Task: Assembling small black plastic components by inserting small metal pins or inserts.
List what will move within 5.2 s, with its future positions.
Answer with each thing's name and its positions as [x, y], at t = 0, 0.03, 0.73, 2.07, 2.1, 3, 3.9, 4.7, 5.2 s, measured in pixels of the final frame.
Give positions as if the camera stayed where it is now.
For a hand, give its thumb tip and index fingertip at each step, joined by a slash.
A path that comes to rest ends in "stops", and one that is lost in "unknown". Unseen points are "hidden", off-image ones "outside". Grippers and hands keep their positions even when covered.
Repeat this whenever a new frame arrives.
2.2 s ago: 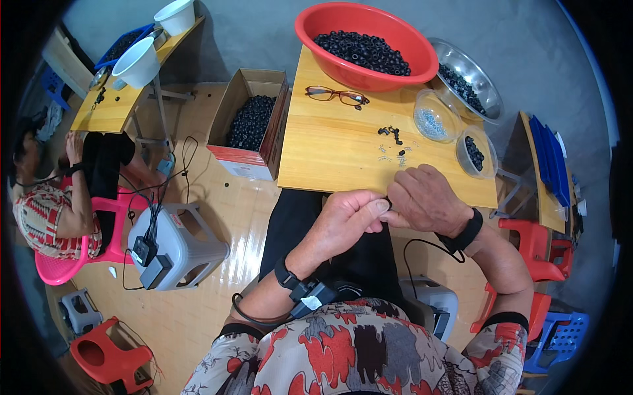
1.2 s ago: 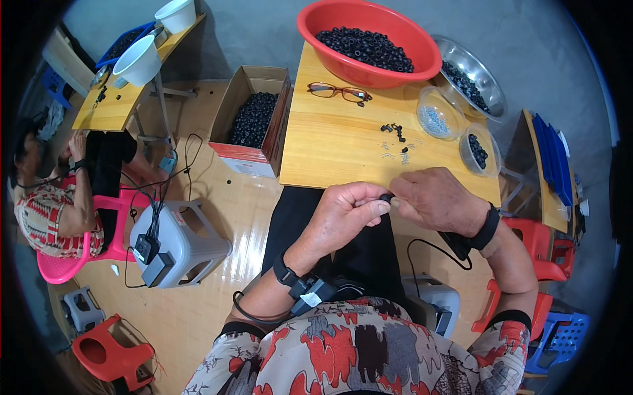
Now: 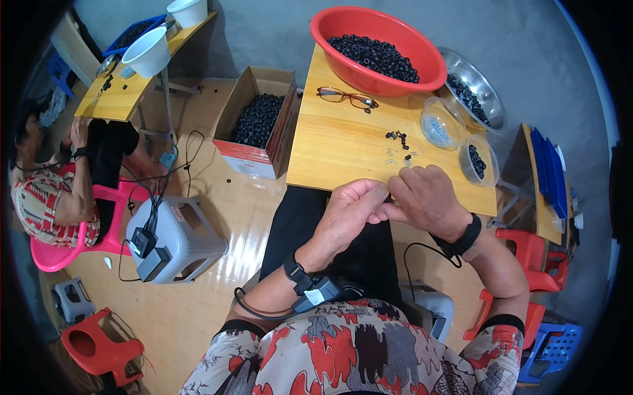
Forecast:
black plastic ring assembly: [389, 198] [389, 199] [399, 204] [406, 181] [415, 174] hidden hidden hidden hidden
handful of black plastic rings: hidden hidden hidden hidden hidden hidden hidden [382, 71] [397, 45]
left hand: [382, 188]/[391, 197] [382, 187]/[391, 197] [392, 203]/[404, 213] [374, 188]/[386, 201] [371, 187]/[383, 199] [356, 178]/[367, 188] [353, 189]/[365, 192] [350, 192]/[359, 194] [353, 187]/[363, 191]
right hand: [381, 211]/[402, 193] [382, 210]/[402, 192] [395, 215]/[412, 201] [402, 189]/[408, 176] [408, 181]/[414, 170] [443, 118]/[445, 111] [372, 86]/[373, 89] [376, 81]/[377, 79] [390, 51]/[390, 60]

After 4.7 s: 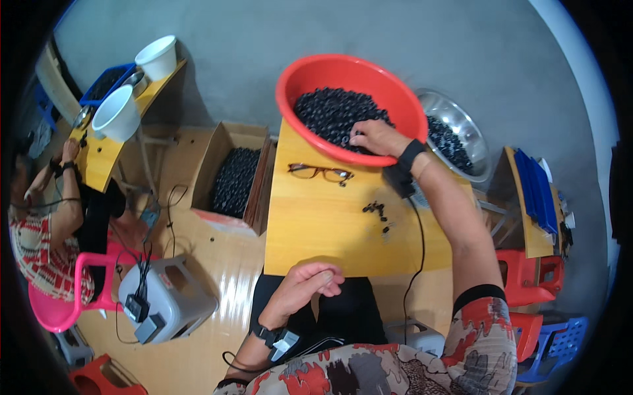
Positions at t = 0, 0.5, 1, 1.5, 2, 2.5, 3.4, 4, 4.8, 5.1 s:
handful of black plastic rings: [358, 134] [374, 116] [329, 214] [331, 193] stops
left hand: [328, 273]/[339, 271] [331, 268]/[343, 268] [334, 266]/[345, 266] [331, 258]/[341, 259] [290, 254]/[299, 247] [287, 226]/[289, 213] [309, 225]/[312, 212] [303, 225]/[308, 214] stops
right hand: [353, 142]/[354, 138] [366, 118]/[366, 126] [330, 220]/[333, 211] [350, 210]/[342, 199] [397, 250]/[396, 241] [400, 260]/[400, 251] [355, 201]/[348, 190] [392, 235]/[390, 224] [386, 246]/[389, 235] [366, 247]/[372, 238]

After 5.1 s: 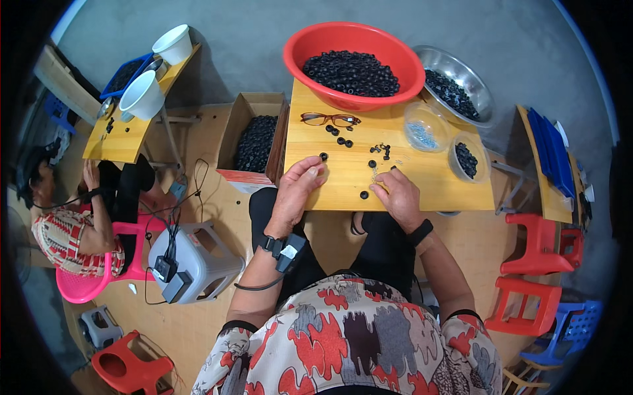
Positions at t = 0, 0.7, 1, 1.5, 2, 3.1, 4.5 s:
black plastic ring: [364, 195] [372, 196] [365, 188] [352, 193] [346, 189] [334, 195] [323, 187]
small metal pin: hidden hidden hidden hidden [405, 167] [353, 188] hidden
left hand: [313, 168]/[318, 160] [373, 208]/[375, 194] [363, 202]/[366, 189] [349, 207]/[351, 196] [344, 199]/[347, 186] [329, 197]/[341, 187] [324, 195]/[331, 187]
right hand: [376, 188]/[381, 180] [403, 189]/[407, 187] [407, 191]/[410, 189] [403, 176]/[401, 174] [410, 168]/[411, 164] [360, 189]/[355, 182] [371, 181]/[364, 167]

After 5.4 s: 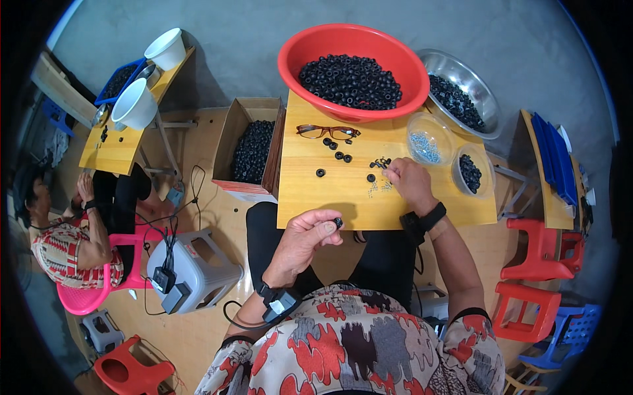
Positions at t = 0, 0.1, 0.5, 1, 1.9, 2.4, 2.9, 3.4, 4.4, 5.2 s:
small black plastic insert: hidden hidden [371, 217] [368, 205] [349, 221] [345, 221] stops
right hand: [386, 173]/[394, 172] [386, 173]/[392, 171] [371, 220]/[371, 218] [374, 203]/[365, 197] [354, 221]/[347, 218] [350, 219]/[345, 215] stops

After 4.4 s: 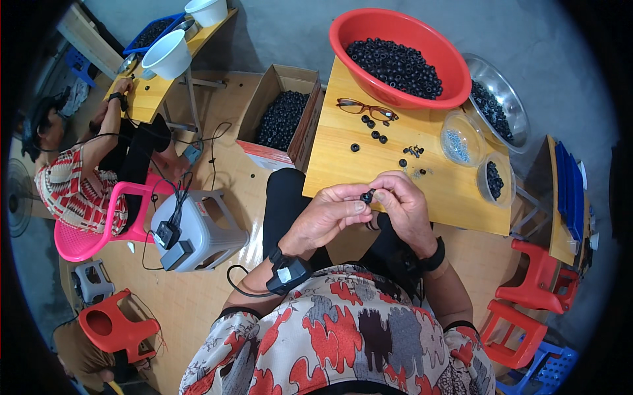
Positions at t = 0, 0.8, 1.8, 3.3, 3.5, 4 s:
black plastic ring: [366, 197] [370, 200] [372, 198] [382, 197] [382, 201] [378, 201]
small black plastic insert: [372, 192] [373, 194] [375, 192] [385, 191] hidden hidden
left hand: [360, 201]/[372, 189] [367, 200]/[378, 196] [366, 190]/[380, 201] [369, 193]/[380, 206] [372, 195]/[382, 207] [374, 190]/[385, 200]
right hand: [378, 193]/[376, 186] [380, 193]/[376, 188] [370, 203]/[379, 189] [379, 204]/[392, 192] [377, 209]/[391, 195] [374, 212]/[381, 185]

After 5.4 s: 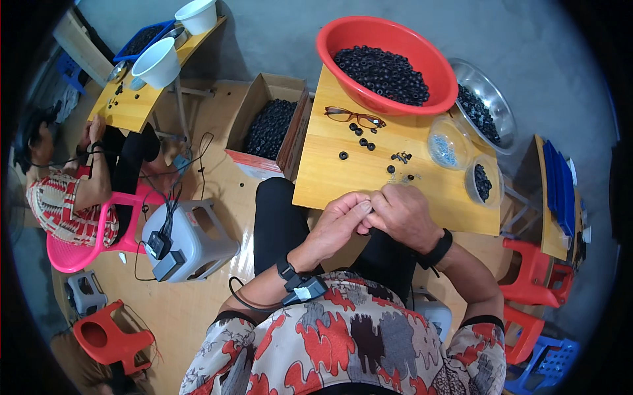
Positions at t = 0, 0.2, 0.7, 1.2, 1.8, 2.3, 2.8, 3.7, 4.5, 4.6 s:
black plastic ring: [372, 207] [374, 206] [369, 207] [374, 208] [379, 218] [379, 222] [389, 219] [385, 222] [480, 170] hidden
left hand: [366, 204]/[377, 208] [367, 203]/[378, 209] [367, 200]/[376, 207] [369, 200]/[378, 209] [372, 215]/[377, 226] [373, 215]/[373, 230] [386, 211]/[387, 224] [381, 215]/[382, 224] [375, 214]/[380, 223] [374, 213]/[378, 222]
right hand: [367, 218]/[379, 202] [369, 218]/[381, 201] [366, 217]/[376, 198] [365, 224]/[387, 205] [374, 228]/[391, 213] [371, 234]/[389, 218] [384, 228]/[399, 218] [393, 216]/[389, 212] [486, 177]/[488, 173] [463, 176]/[464, 174]

